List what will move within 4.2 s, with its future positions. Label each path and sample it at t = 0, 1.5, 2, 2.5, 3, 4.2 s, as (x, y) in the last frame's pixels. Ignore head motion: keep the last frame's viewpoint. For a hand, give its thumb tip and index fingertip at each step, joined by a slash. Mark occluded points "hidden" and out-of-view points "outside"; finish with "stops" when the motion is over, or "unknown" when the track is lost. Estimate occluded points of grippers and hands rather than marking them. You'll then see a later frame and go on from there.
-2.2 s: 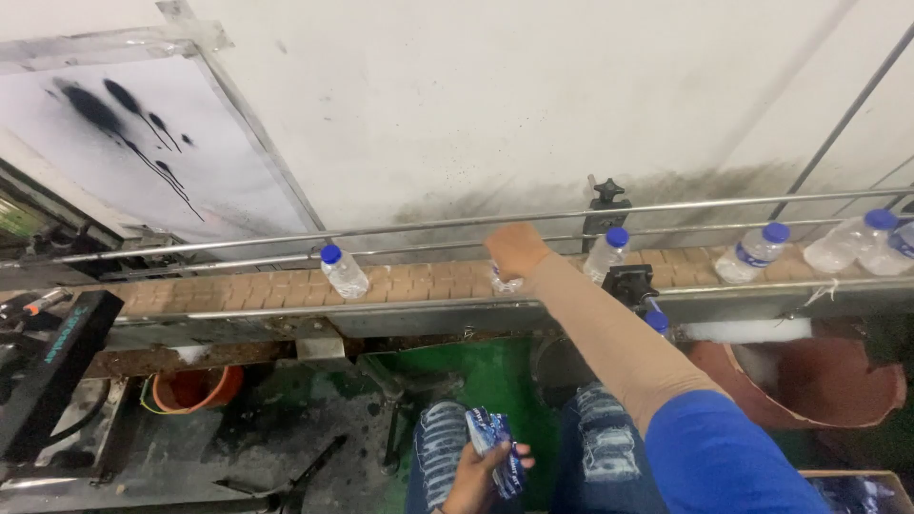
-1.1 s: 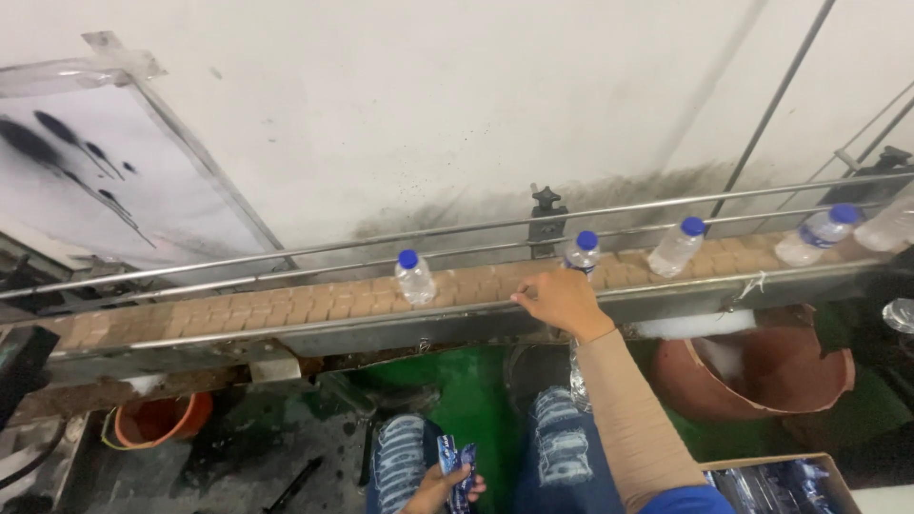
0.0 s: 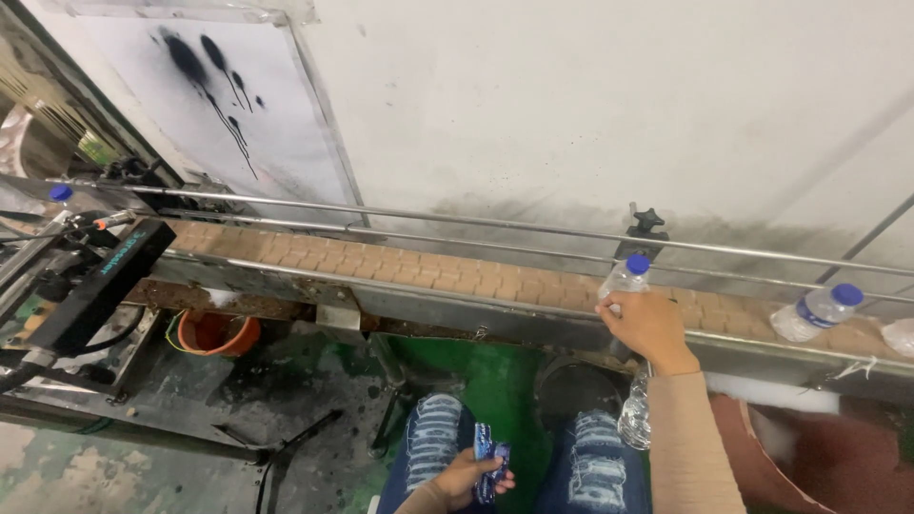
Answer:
bunch of blue label sleeves: (490, 461) (489, 461) (487, 462) (512, 457) (536, 460) (487, 441)
left hand: (503, 460)/(505, 459) (502, 456)/(504, 457) (501, 458)/(503, 461) (528, 455)/(526, 457) (552, 462)/(552, 463) (501, 430)/(507, 431)
right hand: (600, 307)/(605, 311) (600, 307)/(603, 308) (595, 307)/(598, 310) (593, 308)/(598, 312) (597, 308)/(599, 308) (495, 441)/(500, 438)

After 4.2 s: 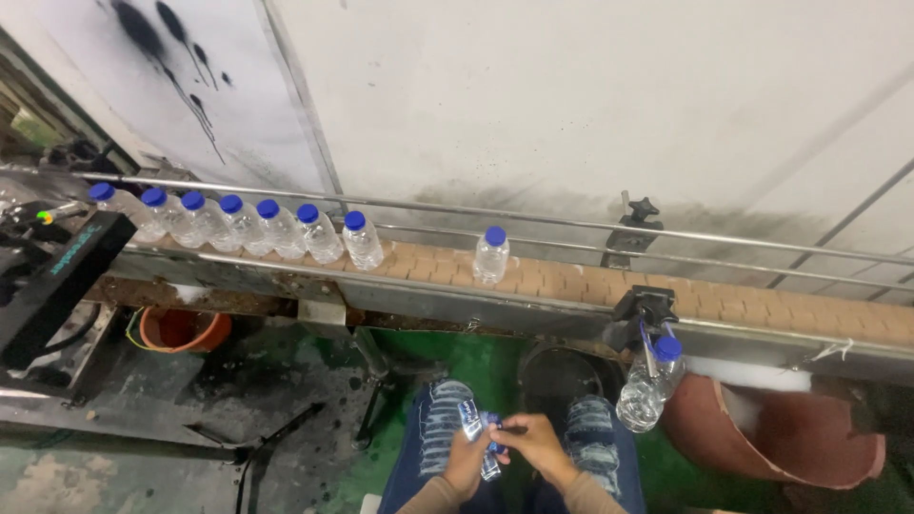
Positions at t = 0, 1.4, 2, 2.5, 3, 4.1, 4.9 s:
bunch of blue label sleeves: (481, 435) (478, 434) (468, 423) (486, 439) (497, 447) (465, 429) (480, 434)
blue label sleeve: hidden (517, 268) outside stops
blue label sleeve: hidden hidden hidden (552, 279) (585, 273) (740, 290) (740, 290)
blue label sleeve: hidden hidden hidden hidden hidden (658, 242) (700, 280)
left hand: (496, 424)/(501, 425) (489, 428)/(496, 431) (482, 416)/(485, 416) (502, 439)/(506, 426) (510, 450)/(511, 447) (483, 421)/(484, 426) (491, 433)/(498, 427)
right hand: (490, 436)/(495, 432) (530, 257)/(528, 266) (479, 422)/(484, 425) (538, 279)/(541, 291) (592, 277)/(586, 267) (619, 253)/(627, 229) (681, 295)/(686, 280)

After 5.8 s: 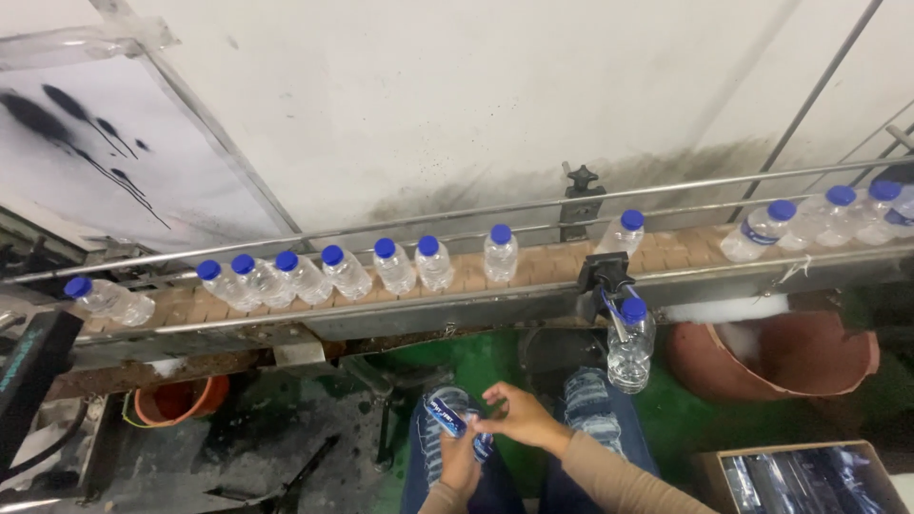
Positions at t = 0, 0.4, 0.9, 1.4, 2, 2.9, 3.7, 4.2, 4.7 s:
bunch of blue label sleeves: (457, 425) (458, 424) (491, 441) (485, 438) (465, 421) (489, 441) (475, 418) (488, 437) (488, 440)
blue label sleeve: hidden (478, 417) (540, 225) (585, 235) (674, 237) (674, 237) (674, 237) hidden hidden
blue label sleeve: hidden hidden hidden hidden (482, 413) (643, 239) (769, 224) stops
blue label sleeve: hidden hidden hidden hidden hidden hidden (498, 360) (583, 231) (651, 259)
left hand: (477, 415)/(476, 412) (472, 416)/(471, 407) (503, 449)/(510, 430) (498, 434)/(500, 428) (482, 413)/(485, 410) (505, 439)/(505, 436) (475, 405)/(493, 400) (497, 438)/(505, 427) (500, 433)/(502, 429)
right hand: (475, 427)/(482, 401) (476, 426)/(486, 424) (532, 232)/(542, 221) (570, 253)/(603, 235) (482, 409)/(484, 412) (642, 256)/(634, 242) (493, 353)/(494, 356) (596, 234)/(584, 220) (629, 245)/(647, 206)

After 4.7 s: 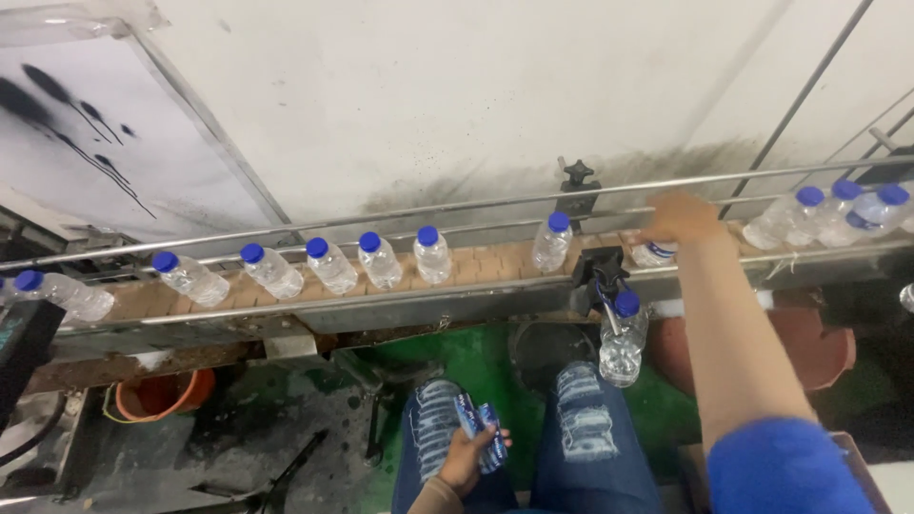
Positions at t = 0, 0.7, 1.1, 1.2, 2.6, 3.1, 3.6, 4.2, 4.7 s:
bunch of blue label sleeves: (481, 433) (457, 426) (473, 431) (477, 431) (488, 440) (510, 472) (506, 493) (474, 411) (477, 420)
blue label sleeve: (660, 250) (771, 230) (771, 230) (771, 230) hidden hidden hidden hidden hidden
blue label sleeve: hidden (475, 347) (493, 227) (508, 247) (738, 230) (738, 230) (738, 230) (738, 230) hidden
blue label sleeve: hidden hidden hidden hidden (506, 287) (561, 246) (736, 228) stops
left hand: (494, 426)/(496, 422) (464, 409)/(471, 408) (484, 432)/(491, 418) (490, 428)/(494, 426) (496, 432)/(503, 416) (518, 497)/(533, 490) (526, 477)/(534, 488) (487, 412)/(492, 414) (490, 413)/(496, 419)
right hand: (627, 240)/(645, 202) (479, 346)/(477, 348) (492, 237)/(487, 212) (522, 248)/(508, 235) (496, 292)/(497, 294) (566, 252)/(561, 240) (476, 455)/(468, 427) (487, 423)/(498, 420) (492, 390)/(485, 392)

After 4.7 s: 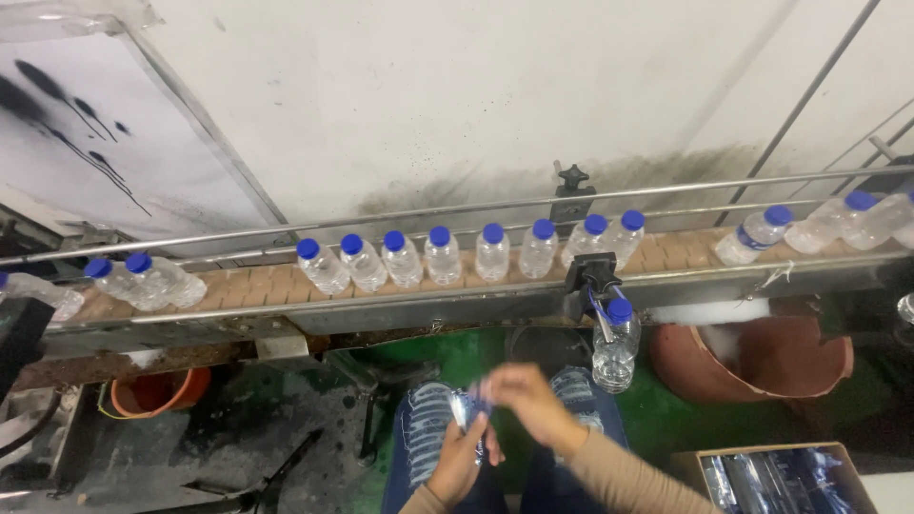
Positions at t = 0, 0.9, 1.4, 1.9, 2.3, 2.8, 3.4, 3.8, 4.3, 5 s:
bunch of blue label sleeves: (470, 421) (472, 431) (440, 419) (471, 431) (465, 430) (437, 424) (470, 435) (471, 435) (427, 423) (472, 432)
blue label sleeve: (480, 395) (589, 238) (680, 246) (680, 246) (680, 246) (680, 246) hidden hidden hidden hidden
blue label sleeve: hidden hidden (455, 409) (539, 242) (587, 238) (675, 240) (675, 240) (675, 240) (675, 240) hidden
blue label sleeve: hidden hidden hidden hidden hidden (448, 417) (408, 240) (471, 265) (632, 244) (632, 244)
blue label sleeve: hidden hidden hidden hidden hidden hidden hidden hidden (434, 414) (490, 250)
left hand: (483, 414)/(489, 420) (489, 427)/(493, 427) (457, 406)/(457, 398) (480, 427)/(492, 413) (480, 420)/(480, 421) (450, 412)/(451, 405) (480, 432)/(492, 419) (486, 426)/(486, 425) (441, 409)/(442, 398) (484, 423)/(489, 421)
right hand: (485, 392)/(477, 394) (578, 244)/(572, 191) (466, 410)/(463, 409) (547, 247)/(533, 210) (574, 253)/(578, 205) (457, 420)/(460, 417) (423, 246)/(416, 220) (488, 284)/(493, 257) (442, 420)/(450, 420) (505, 250)/(490, 240)

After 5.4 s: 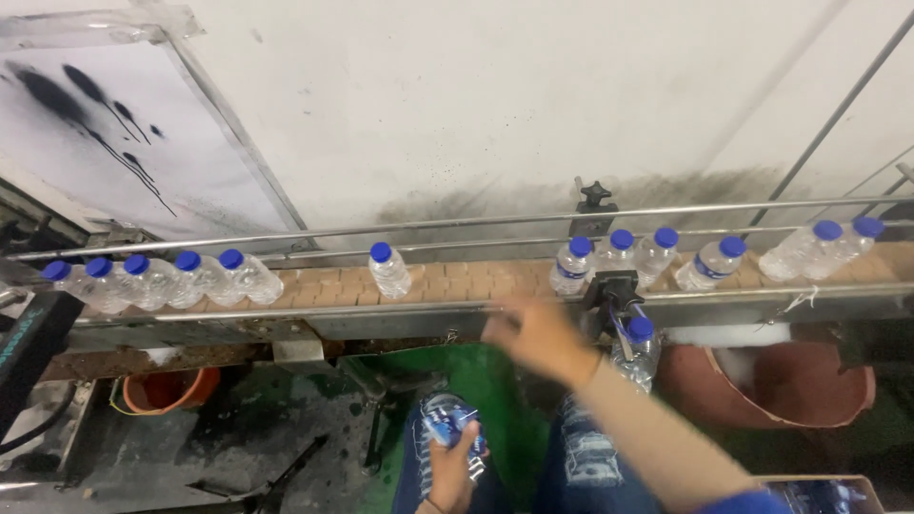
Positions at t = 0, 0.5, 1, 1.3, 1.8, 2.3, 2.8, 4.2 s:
bunch of blue label sleeves: (454, 434) (467, 436) (479, 449) (465, 445) (440, 434) (474, 444) (459, 441) (472, 443)
blue label sleeve: hidden (464, 326) (501, 272) (537, 271) (610, 269) stops
blue label sleeve: hidden hidden hidden hidden (448, 404) (474, 256) hidden (710, 258)
left hand: (477, 425)/(470, 423) (462, 422)/(481, 414) (488, 436)/(492, 433) (481, 431)/(481, 431) (446, 415)/(451, 412) (479, 431)/(485, 429) (475, 427)/(472, 423) (489, 429)/(486, 429)
right hand: (486, 332)/(483, 306) (459, 316)/(463, 335) (509, 268)/(493, 254) (511, 285)/(505, 233) (449, 403)/(447, 413) (473, 262)/(452, 238) (501, 284)/(496, 242) (588, 265)/(605, 227)

